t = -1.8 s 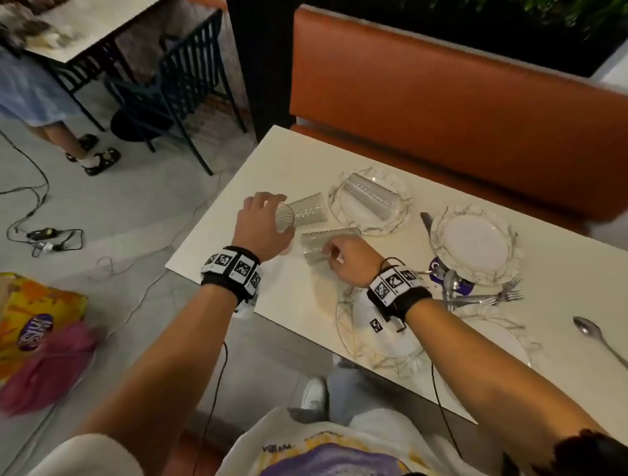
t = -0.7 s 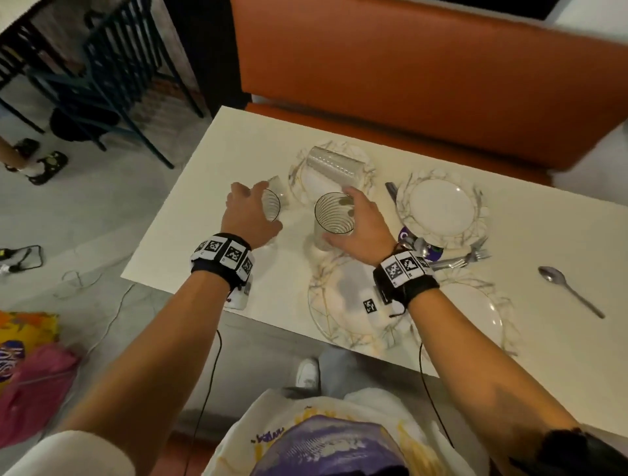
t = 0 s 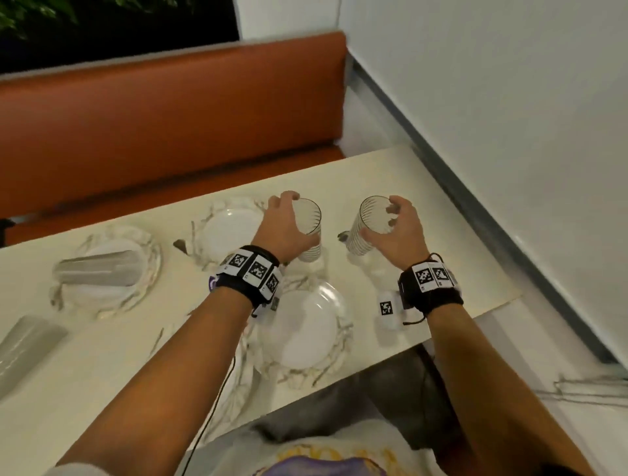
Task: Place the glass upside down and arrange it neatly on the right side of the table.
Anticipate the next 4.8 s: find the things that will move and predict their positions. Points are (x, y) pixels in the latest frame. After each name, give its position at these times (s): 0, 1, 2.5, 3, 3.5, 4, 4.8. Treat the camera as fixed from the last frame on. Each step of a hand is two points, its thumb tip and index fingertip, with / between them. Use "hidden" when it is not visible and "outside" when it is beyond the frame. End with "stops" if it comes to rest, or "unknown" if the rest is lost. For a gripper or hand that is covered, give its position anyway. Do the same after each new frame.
ribbed clear glass: (307, 227) (381, 176) (386, 172) stops
ribbed clear glass: (371, 222) (420, 163) hidden hidden hidden (418, 159) (418, 159)
ribbed clear glass: (25, 349) (25, 349) (25, 349) (7, 334) (17, 330) (99, 245) (383, 197)
ribbed clear glass: (98, 269) (98, 269) (98, 269) (88, 265) (98, 270) (172, 246) (428, 200)
left hand: (319, 238)/(298, 197) (401, 179)/(375, 158) (127, 298)/(131, 290) (51, 336)/(5, 308) (35, 346)/(3, 329) (117, 259)/(87, 240) (397, 215)/(372, 188)
right hand: (361, 231)/(390, 201) (409, 171)/(431, 158) (173, 274)/(165, 274) (92, 291)/(93, 252) (110, 289)/(112, 251) (160, 252)/(185, 212) (413, 207)/(436, 184)

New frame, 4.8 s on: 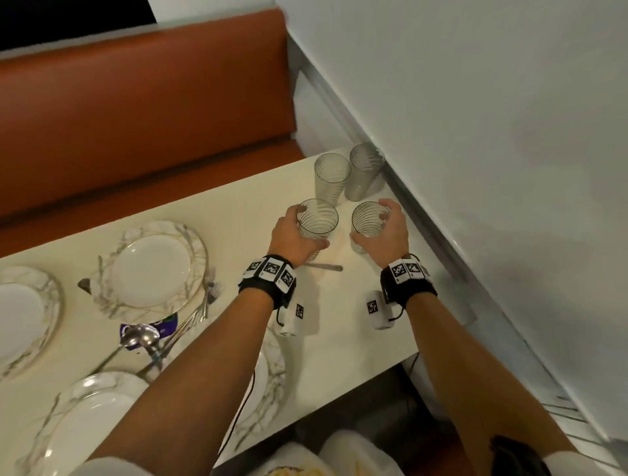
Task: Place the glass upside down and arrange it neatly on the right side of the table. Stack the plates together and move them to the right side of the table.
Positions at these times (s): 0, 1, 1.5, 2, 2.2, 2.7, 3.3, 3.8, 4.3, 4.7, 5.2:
ribbed clear glass: (317, 221) (341, 207) (347, 211) stops
ribbed clear glass: (369, 222) (377, 198) stops
marble-patterned plate: (245, 383) (245, 383) (245, 383) (245, 383) (245, 383) (238, 366) (203, 303) (120, 325) (92, 331) (90, 333) (80, 323)
marble-patterned plate: (150, 270) (150, 270) (150, 270) (150, 270) (150, 270) (150, 270) (150, 270) (150, 270) (150, 270) (151, 268) (163, 220)
left hand: (330, 244)/(304, 210) (355, 227)/(327, 203) (287, 259)/(289, 256) (149, 353)/(153, 349) (119, 374)/(122, 370) (126, 377)/(131, 370) (113, 330)/(127, 336) (29, 351)/(36, 346) outside outside outside
right hand: (348, 234)/(377, 203) (359, 214)/(386, 196) (351, 260)/(355, 250) (223, 322)/(215, 319) (203, 339)/(196, 337) (235, 337)/(239, 311) (207, 255)/(203, 246) (159, 312)/(171, 303) (183, 271)/(175, 269) (179, 257)/(196, 235) (196, 179)/(195, 175)

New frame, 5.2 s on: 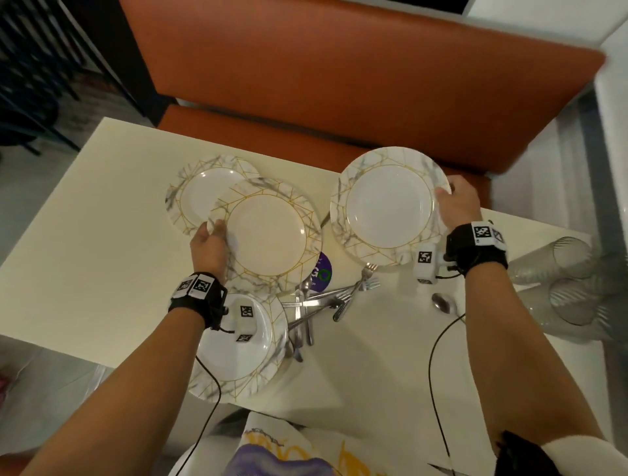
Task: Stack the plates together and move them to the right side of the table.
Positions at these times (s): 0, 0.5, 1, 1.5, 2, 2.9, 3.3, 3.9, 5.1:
marble-patterned plate: (266, 236) (253, 243) (198, 219) hidden hidden hidden hidden hidden hidden
marble-patterned plate: (389, 206) (313, 232) (226, 225) (175, 202) (167, 192) (240, 232) hidden hidden hidden
marble-patterned plate: (210, 194) (210, 194) (210, 194) (236, 195) (246, 202) (290, 224) (287, 232) (215, 251) (196, 270)
marble-patterned plate: (234, 339) (234, 339) (234, 339) (234, 339) (234, 339) (234, 339) (234, 339) (234, 339) (249, 289)
left hand: (223, 218)/(212, 220) (222, 221)/(230, 225) (154, 205)/(162, 203) (117, 193)/(104, 175) (110, 180)/(102, 163) (215, 203)/(219, 193) (239, 224)/(230, 211) (165, 248)/(148, 229) (166, 255)/(167, 237)
right hand: (441, 189)/(438, 184) (361, 220)/(357, 217) (270, 225)/(281, 215) (242, 202)/(267, 203) (267, 203)/(278, 198) (331, 213)/(335, 201) (336, 228)/(345, 213) (278, 282)/(284, 274) (304, 277)/(301, 271)

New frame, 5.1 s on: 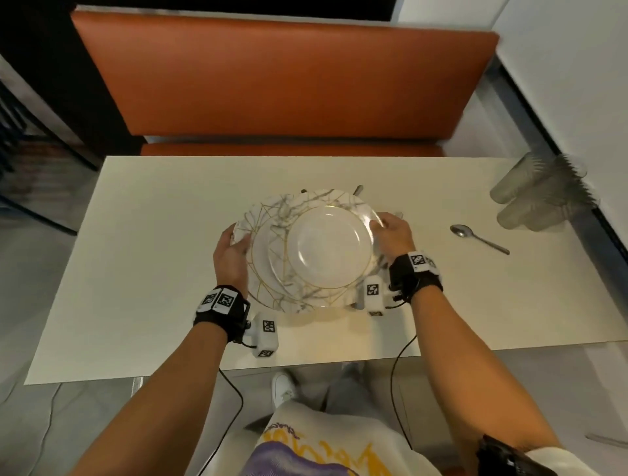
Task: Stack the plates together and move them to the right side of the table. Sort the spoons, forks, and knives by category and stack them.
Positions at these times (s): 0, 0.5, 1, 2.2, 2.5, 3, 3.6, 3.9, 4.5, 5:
marble-patterned plate: (329, 245) (314, 254) (385, 265) (523, 275) (523, 274) (539, 276) stops
metal spoon: (476, 238) (476, 238) (476, 238) (476, 238) (476, 238) (472, 229) (434, 213) (374, 209) (322, 210) (317, 214)
left hand: (249, 238)/(244, 223) (252, 237)/(255, 237) (353, 245)/(337, 237) (513, 251)/(491, 244) (505, 242)/(492, 242) (445, 239)/(447, 240) (386, 230)/(389, 229) (358, 211)/(368, 215) (313, 225)/(327, 225) (310, 232)/(321, 229)
right hand: (371, 222)/(365, 220) (365, 242)/(366, 225) (421, 266)/(439, 249) (565, 285)/(578, 278) (570, 280)/(585, 270) (482, 239)/(476, 228) (445, 221)/(435, 215) (375, 205)/(373, 206) (355, 218)/(344, 204) (354, 239)/(353, 235)

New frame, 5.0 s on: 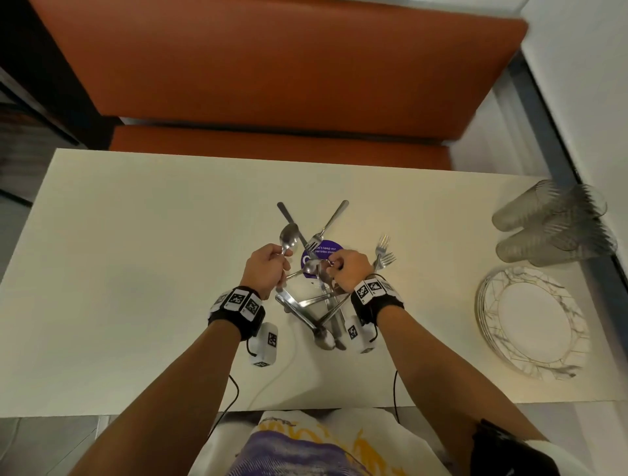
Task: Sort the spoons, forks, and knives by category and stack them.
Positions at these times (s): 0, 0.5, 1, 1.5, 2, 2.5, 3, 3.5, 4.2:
metal spoon: (287, 240) (294, 230) (313, 227) (310, 225) (279, 238) (289, 230) (306, 237) (308, 236) (302, 276)
metal spoon: (327, 275) (336, 247) (321, 228) (313, 221) hidden hidden hidden hidden hidden
metal spoon: (303, 271) (303, 271) (303, 271) (303, 271) (301, 272) (292, 262) (312, 232) (312, 232) hidden
left hand: (276, 263)/(290, 259) (285, 247)/(296, 245) (300, 245)/(313, 239) (296, 247)/(308, 253) (268, 260)/(281, 260) (272, 249)/(284, 251) (288, 259)/(308, 257) (296, 256)/(304, 264) (283, 294)/(295, 297)
right hand: (329, 268)/(329, 262) (343, 232)/(341, 230) (331, 219)/(332, 215) (327, 213)/(323, 209) (317, 277)/(308, 258) (316, 245)/(309, 243) (318, 225)/(317, 217) (317, 228)/(314, 222) (311, 360)/(314, 334)

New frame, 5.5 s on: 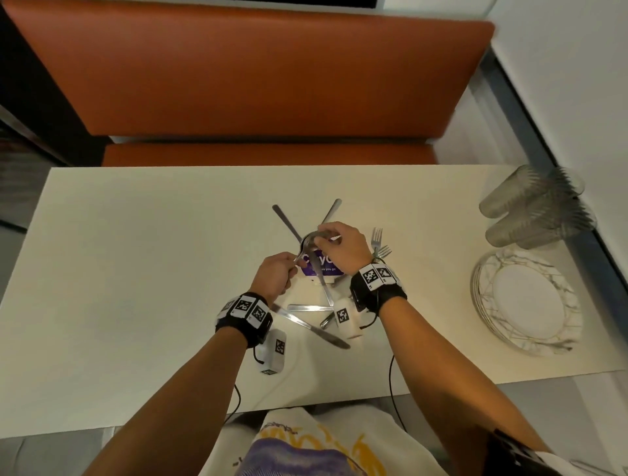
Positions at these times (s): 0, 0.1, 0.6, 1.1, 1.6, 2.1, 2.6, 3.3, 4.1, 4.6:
metal spoon: (307, 246) (299, 240) (284, 237) (277, 234) (274, 231) (270, 231) (286, 232) (336, 235) (337, 238) (330, 235)
metal spoon: (310, 243) (301, 237) (285, 232) (279, 229) (276, 226) (271, 226) (287, 229) (339, 230) (340, 235) (333, 233)
metal table knife: (287, 224) (287, 224) (291, 225) (298, 218) stops
metal fork: (330, 213) (330, 213) (330, 213) (330, 213) (324, 208) (280, 223) (271, 237) stops
left hand: (289, 267)/(304, 268) (281, 265)/(294, 265) (269, 257)/(282, 260) (263, 255)/(276, 256) (260, 253)/(274, 253) (257, 255)/(270, 254) (275, 248)/(285, 255) (320, 241)/(328, 251) (312, 236)/(316, 236) (290, 238)/(293, 231)
right hand: (320, 239)/(319, 231) (328, 238)/(323, 233) (301, 263)/(306, 263) (298, 266)/(296, 251) (324, 244)/(316, 225) (287, 256)/(286, 234) (346, 259)/(346, 256) (349, 230)/(348, 223) (350, 235)/(350, 237) (355, 234)/(363, 224)

